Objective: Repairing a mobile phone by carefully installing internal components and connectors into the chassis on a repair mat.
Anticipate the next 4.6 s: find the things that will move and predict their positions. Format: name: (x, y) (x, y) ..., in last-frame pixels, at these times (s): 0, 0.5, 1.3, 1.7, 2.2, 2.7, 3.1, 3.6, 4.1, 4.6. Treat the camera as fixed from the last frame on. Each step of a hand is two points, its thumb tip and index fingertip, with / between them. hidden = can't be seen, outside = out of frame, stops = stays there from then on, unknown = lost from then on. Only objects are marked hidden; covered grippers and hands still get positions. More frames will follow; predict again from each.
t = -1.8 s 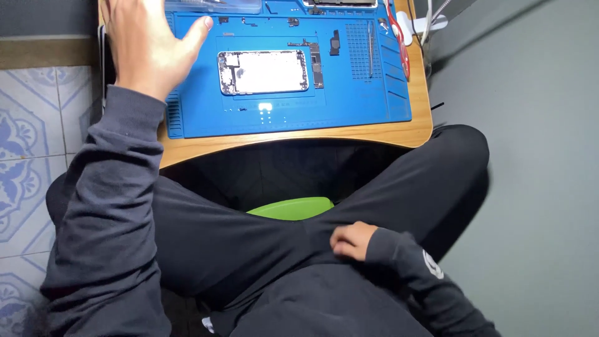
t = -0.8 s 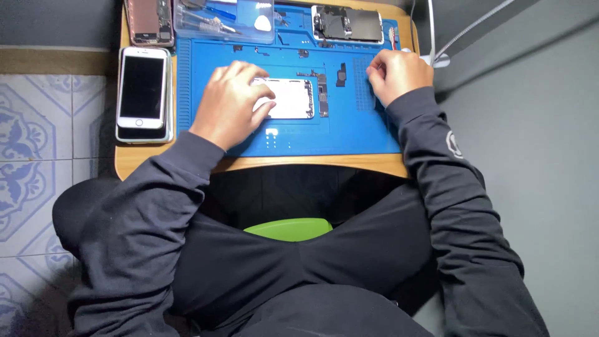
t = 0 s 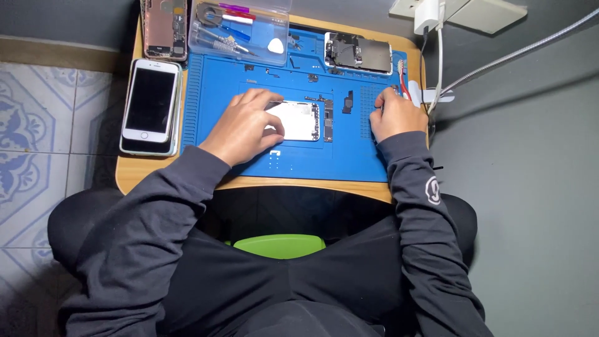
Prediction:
blue precision screwdriver: (236, 34) (236, 34) (236, 34) (277, 51) (339, 77) (341, 100) (312, 115) (304, 110) stops
right hand: (382, 111)/(381, 107) (387, 114)/(392, 91) (317, 77)/(314, 77) (241, 32)/(244, 28) (331, 79)/(336, 74) (337, 102)/(355, 96) (312, 112)/(324, 106) (299, 111)/(311, 107) stops

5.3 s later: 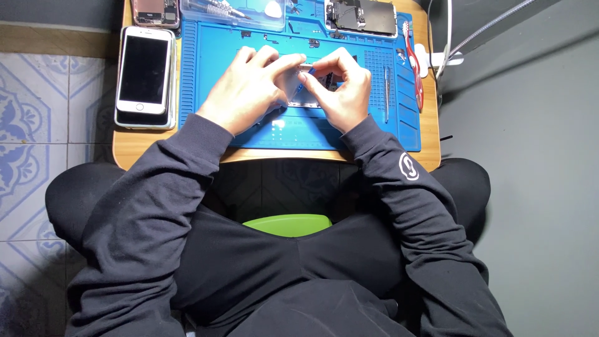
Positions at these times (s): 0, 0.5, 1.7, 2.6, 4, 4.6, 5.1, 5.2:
right hand: (300, 74)/(314, 70) (299, 73)/(312, 70) (299, 73)/(312, 69) (292, 70)/(298, 63) (293, 75)/(297, 60) (295, 75)/(295, 62) (298, 76)/(299, 63) (301, 76)/(302, 65)

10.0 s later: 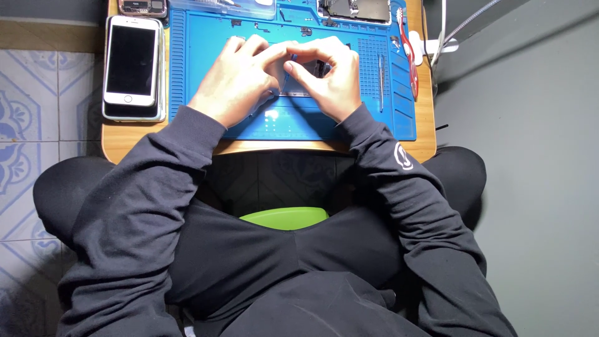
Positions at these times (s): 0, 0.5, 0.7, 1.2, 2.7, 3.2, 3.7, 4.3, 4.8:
blue precision screwdriver: (289, 63) (288, 64) (289, 64) (293, 62) (324, 51) (330, 48) (323, 58) (297, 12) outside
left hand: (270, 88)/(273, 91) (269, 88)/(273, 94) (269, 88)/(274, 93) (271, 90)/(273, 93) (270, 97)/(269, 97) (270, 96)/(277, 92) (298, 76)/(298, 74) (298, 73)/(296, 71) (295, 67)/(293, 67)
right hand: (287, 64)/(290, 49) (288, 61)/(290, 47) (290, 62)/(288, 45) (288, 64)/(290, 47) (325, 43)/(329, 28) (333, 40)/(340, 26) (328, 45)/(334, 34) (312, 24)/(317, 21) outside

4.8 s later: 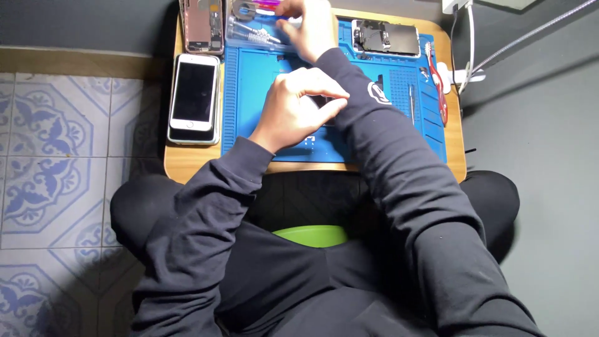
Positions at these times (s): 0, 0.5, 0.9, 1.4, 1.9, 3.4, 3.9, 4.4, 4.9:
blue precision screwdriver: (316, 36) (277, 17) hidden hidden hidden hidden hidden hidden hidden
metal tweezers: (412, 106) (412, 106) (412, 106) (414, 105) (416, 107) (423, 91) (406, 103) (402, 103) (400, 104)
left hand: (346, 99)/(345, 99) (347, 95)/(340, 95) (344, 95)/(337, 95) (346, 103)/(340, 103) (345, 103)/(340, 103) (348, 109)/(342, 109) (354, 115)/(346, 114) stops

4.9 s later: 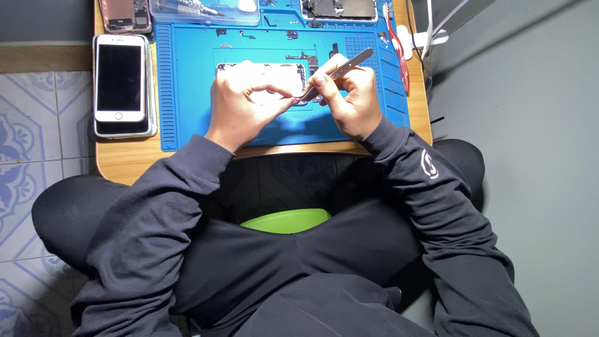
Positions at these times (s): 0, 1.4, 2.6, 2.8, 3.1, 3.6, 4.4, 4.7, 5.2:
metal tweezers: (336, 74) (334, 70) (335, 72) (335, 73) (337, 73) (333, 81) (328, 86) stops
left hand: (296, 93)/(290, 92) (297, 94)/(296, 94) (296, 89)/(289, 94) (294, 89)/(287, 91) (294, 90)/(288, 92) (290, 84)/(289, 91) stops
right hand: (315, 74)/(310, 86) (317, 70)/(313, 82) (312, 74)/(313, 84) (312, 73)/(312, 84) (315, 72)/(312, 86) (312, 84)/(309, 80) (303, 92)/(303, 82) stops

